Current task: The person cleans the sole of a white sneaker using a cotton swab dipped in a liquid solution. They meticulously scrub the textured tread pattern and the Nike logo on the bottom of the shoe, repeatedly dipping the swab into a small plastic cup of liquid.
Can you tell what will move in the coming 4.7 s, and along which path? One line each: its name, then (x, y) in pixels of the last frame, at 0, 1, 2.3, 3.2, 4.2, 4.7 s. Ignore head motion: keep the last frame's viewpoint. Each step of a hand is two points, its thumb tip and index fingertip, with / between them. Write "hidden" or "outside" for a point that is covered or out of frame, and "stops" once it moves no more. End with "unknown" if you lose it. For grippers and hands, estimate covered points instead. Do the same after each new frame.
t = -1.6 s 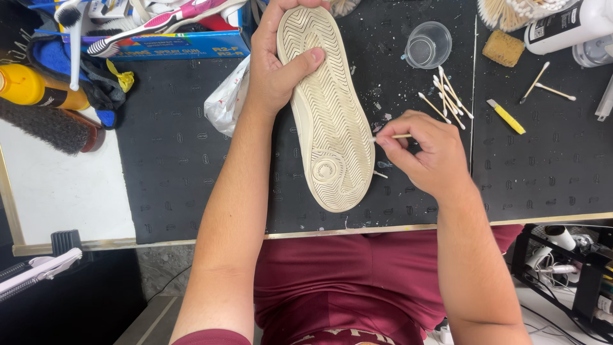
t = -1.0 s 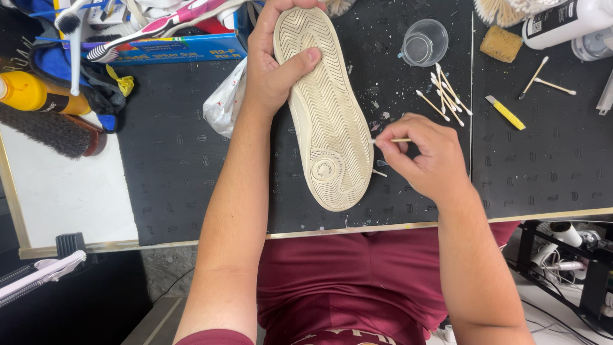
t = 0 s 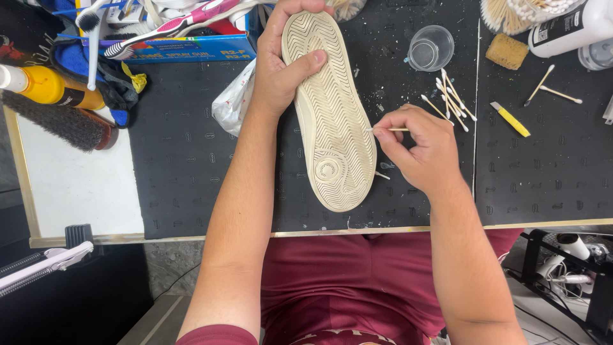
white sneaker with cream sole: (329, 111) (329, 110) (327, 111) (335, 102) stops
wooden cotton swab: (394, 129) (399, 136) (398, 141) (447, 37) (452, 71) (410, 136)
left hand: (324, 57)/(319, 11) (322, 55)/(317, 8) (319, 54)/(316, 6) (319, 45)/(308, 5) stops
right hand: (380, 135)/(383, 133) (382, 139)/(385, 137) (381, 142)/(384, 136) (445, 49)/(442, 45) (452, 77)/(461, 75) (414, 139)/(412, 130)

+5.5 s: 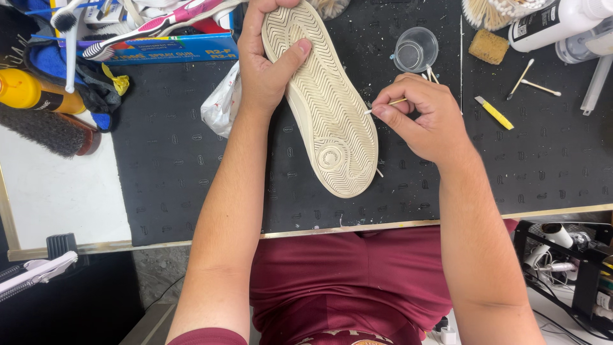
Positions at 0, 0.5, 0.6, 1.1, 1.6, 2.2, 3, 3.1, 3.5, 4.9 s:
wooden cotton swab: (389, 104) (392, 108) (413, 94) (428, 47) (398, 118) (393, 115) (392, 131) (391, 124) stops
left hand: (307, 44)/(293, 10) (305, 42)/(293, 15) (303, 45)/(290, 14) (305, 46)/(294, 14) (306, 45)/(312, 38) (316, 47)/(295, 24) (309, 44)/outside (309, 44)/outside (309, 46)/(274, 2) (308, 45)/(276, 11)
right hand: (378, 112)/(382, 108) (382, 108)/(387, 105) (404, 94)/(407, 93) (420, 44)/(427, 48) (389, 123)/(390, 116) (381, 119)/(383, 117) (380, 134)/(384, 133) (378, 129)/(383, 128) stops

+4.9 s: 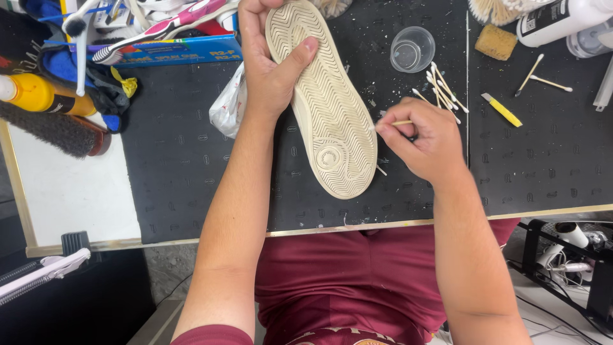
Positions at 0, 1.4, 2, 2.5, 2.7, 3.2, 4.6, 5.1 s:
wooden cotton swab: (396, 124) (402, 134) (447, 51) (438, 50) (417, 117) (399, 117) (400, 122) (407, 122)
right hand: (383, 129)/(387, 126) (387, 135)/(392, 134) (431, 57)/(441, 62) (420, 58)/(430, 62) (405, 115)/(412, 116) (384, 124)/(391, 119) (386, 127)/(391, 124) (392, 127)/(395, 124)

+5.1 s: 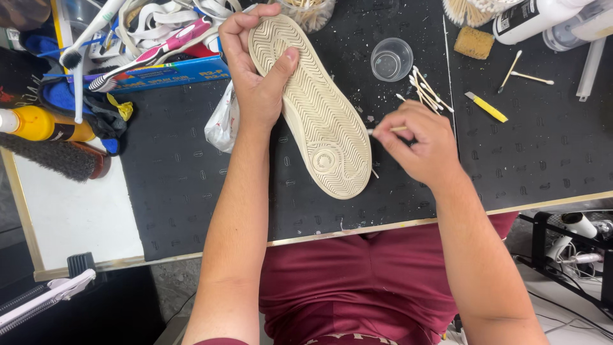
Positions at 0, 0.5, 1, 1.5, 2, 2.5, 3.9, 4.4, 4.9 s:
wooden cotton swab: (393, 129) (392, 140) (391, 145) (391, 137) (389, 134) (405, 57) (391, 119) (394, 125) (394, 130)
left hand: (294, 54)/(258, 27) (294, 56)/(257, 29) (293, 55)/(255, 25) (293, 53)/(255, 24) (292, 55)/(256, 27) (310, 106)/(332, 94) (352, 118)/(345, 92) stops
right hand: (379, 135)/(381, 132) (377, 143)/(381, 141) (374, 148)/(378, 145) (375, 143)/(379, 141) (373, 133)/(380, 134) (392, 57)/(402, 61) (377, 126)/(382, 122) (378, 128)/(383, 126) (377, 131)/(383, 128)

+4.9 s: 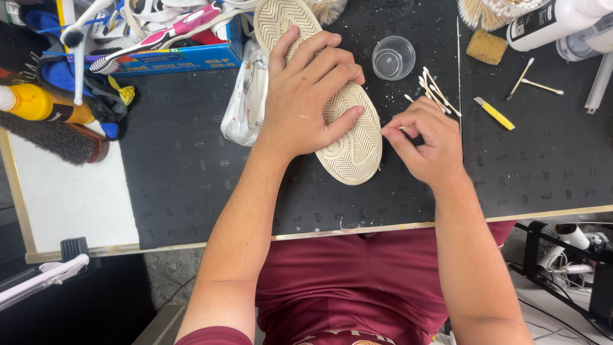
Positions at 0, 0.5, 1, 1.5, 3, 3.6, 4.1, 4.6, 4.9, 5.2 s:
wooden cotton swab: (401, 128) (400, 118) (401, 132) (398, 120) (404, 130) (405, 141) (407, 146) (402, 72) (397, 16) (397, 16)
wooden cotton swab: (410, 99) (410, 99) (410, 99) (410, 99) (410, 99) (410, 99) (410, 99) (410, 99) (410, 99) (423, 105)
right hand: (384, 129)/(390, 126) (384, 124)/(390, 121) (383, 130)/(389, 127) (381, 123)/(388, 122) (385, 124)/(391, 124) (383, 136)/(391, 137) (392, 142)/(397, 142) outside (421, 109)/(429, 98) (427, 112)/(432, 109)

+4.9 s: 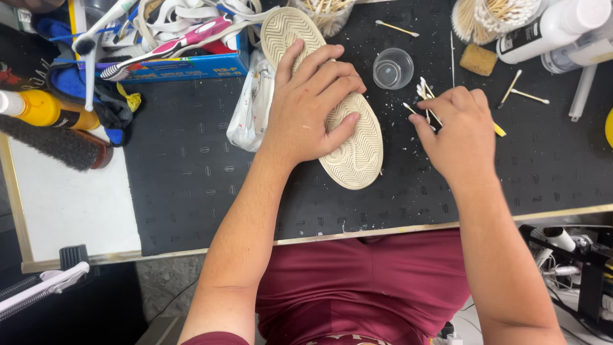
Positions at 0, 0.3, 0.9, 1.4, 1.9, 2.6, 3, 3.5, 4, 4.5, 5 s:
wooden cotton swab: (415, 113) (422, 114) (411, 67) (410, 144) (407, 149) (416, 76) (403, 55) (410, 72) (407, 143) (405, 144) (419, 76)
right hand: (416, 117)/(423, 107) (422, 120)/(426, 118) (398, 69)/(405, 72) (397, 146)/(396, 143) (384, 152)/(385, 148) (404, 83)/(403, 87) (401, 64)/(405, 64) (405, 80)/(408, 84) (388, 150)/(389, 144) (386, 152)/(386, 148) (404, 79)/(409, 81)

